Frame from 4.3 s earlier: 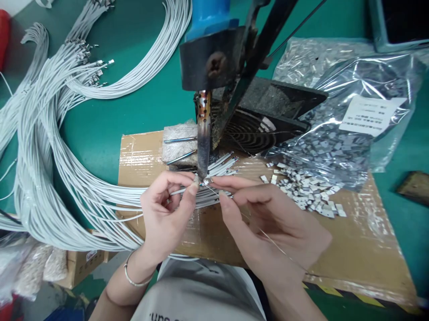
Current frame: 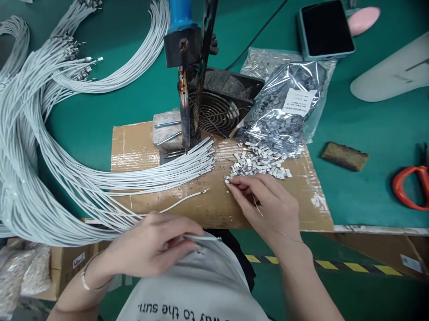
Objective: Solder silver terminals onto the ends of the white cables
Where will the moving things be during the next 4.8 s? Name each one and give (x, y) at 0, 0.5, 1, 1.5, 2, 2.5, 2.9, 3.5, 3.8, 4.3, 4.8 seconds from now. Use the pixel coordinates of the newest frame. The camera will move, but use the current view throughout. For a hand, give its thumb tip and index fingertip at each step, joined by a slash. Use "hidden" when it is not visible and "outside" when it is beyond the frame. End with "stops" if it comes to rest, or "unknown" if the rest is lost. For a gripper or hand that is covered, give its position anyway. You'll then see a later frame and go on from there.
white cable: (194, 237) (183, 197) (182, 203) (178, 200) (178, 199) (178, 199) (177, 199) (179, 194) stops
small silver terminal: (227, 181) (225, 187) (218, 194) (209, 186) (207, 188) (209, 189) (203, 190) (204, 188) (203, 188) (203, 189) (207, 189)
thin solder wire: (260, 211) (259, 218) (266, 211) (251, 212) (244, 217) (243, 205) (242, 203) (243, 199) (243, 200) stops
left hand: (191, 238)/(199, 235) (197, 192)/(192, 195) (197, 199)/(195, 207) (192, 195)/(191, 201) (192, 194)/(190, 199) (192, 190)/(187, 201) (194, 195)/(191, 201) (195, 188)/(193, 195) (195, 187)/(191, 194) (194, 189)/(191, 194) (194, 191)/(191, 194)
right hand: (232, 184)/(230, 183) (228, 191)/(227, 195) (226, 199)/(224, 198) (216, 185)/(212, 184) (209, 190)/(209, 190) (213, 190)/(210, 193) (208, 188)/(205, 192) (207, 185)/(203, 187) (207, 188)/(202, 190) (208, 190)/(202, 191) (212, 187)/(203, 186)

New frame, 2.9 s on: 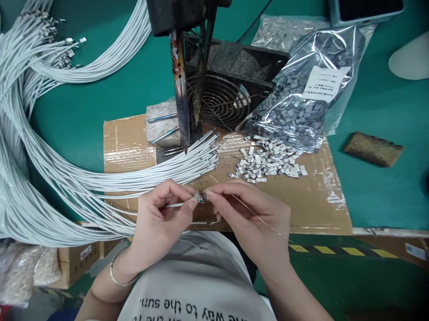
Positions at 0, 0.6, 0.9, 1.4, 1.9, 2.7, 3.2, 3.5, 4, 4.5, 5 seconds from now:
white cable: (176, 205) (177, 199) (176, 199) (177, 198) (177, 199) (176, 200) (177, 200) (177, 200) (174, 190) (166, 176) (164, 167)
small silver terminal: (205, 195) (205, 193) (204, 193) (205, 194) (209, 194) (212, 195) (206, 195) (205, 195) (204, 182) (193, 163) (189, 153)
thin solder wire: (251, 211) (253, 207) (252, 209) (252, 211) (255, 211) (256, 206) (253, 208) (253, 209) (261, 218) (246, 202) (240, 187)
left hand: (195, 199)/(191, 207) (196, 192)/(193, 200) (196, 191)/(191, 198) (194, 193)/(191, 199) (195, 194)/(191, 199) (194, 193)/(191, 200) (196, 195)/(193, 203) (196, 194)/(193, 201) (193, 183)/(189, 189) (186, 167)/(182, 172) (183, 157)/(179, 163)
right hand: (210, 192)/(207, 198) (209, 188)/(205, 192) (209, 192)/(203, 196) (210, 194)/(204, 197) (215, 191)/(204, 191) (216, 189)/(210, 192) (209, 190)/(204, 192) (210, 188)/(203, 193) (234, 185)/(224, 169) (208, 178)/(215, 186) (204, 165)/(210, 173)

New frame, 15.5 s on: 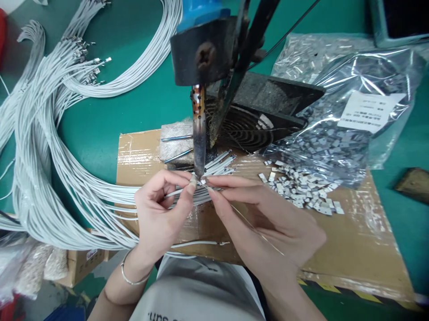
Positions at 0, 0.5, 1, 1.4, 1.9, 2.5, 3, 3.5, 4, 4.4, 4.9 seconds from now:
white cable: (174, 193) (174, 193) (175, 194) (191, 231) (190, 248) (202, 232) (214, 216) (214, 216) (214, 216) (214, 216) hidden
white cable: hidden hidden hidden hidden hidden (201, 250) (197, 233) (189, 226) (190, 231) stops
small silver terminal: (203, 181) (203, 181) (205, 182) (223, 227) (226, 254) (231, 233) (236, 213) (236, 213) (236, 213) (236, 213) hidden
small silver terminal: hidden hidden hidden hidden hidden (248, 203) (254, 212) (213, 224) (214, 227) (216, 229) (218, 231)
thin solder wire: (254, 228) (253, 228) (253, 224) (276, 245) (291, 256) (307, 268) (323, 274) (273, 265) (273, 263) (274, 265) (278, 262)
left hand: (195, 184)/(192, 189) (196, 183)/(194, 190) (195, 183)/(193, 190) (208, 225)/(207, 234) (171, 221)/(178, 212) (203, 248)/(214, 251) (215, 231)/(210, 236) (207, 224)/(203, 229) (218, 228)/(204, 231) (212, 226)/(205, 231) (211, 227)/(206, 232)
right hand: (214, 194)/(212, 199) (213, 194)/(213, 200) (215, 190)/(216, 200) (345, 183)/(311, 190) outside/(351, 220) (251, 205)/(247, 205) (256, 212)/(255, 211) (217, 227)/(207, 229) (216, 228)/(208, 231) (218, 230)/(210, 231) (219, 231)/(213, 235)

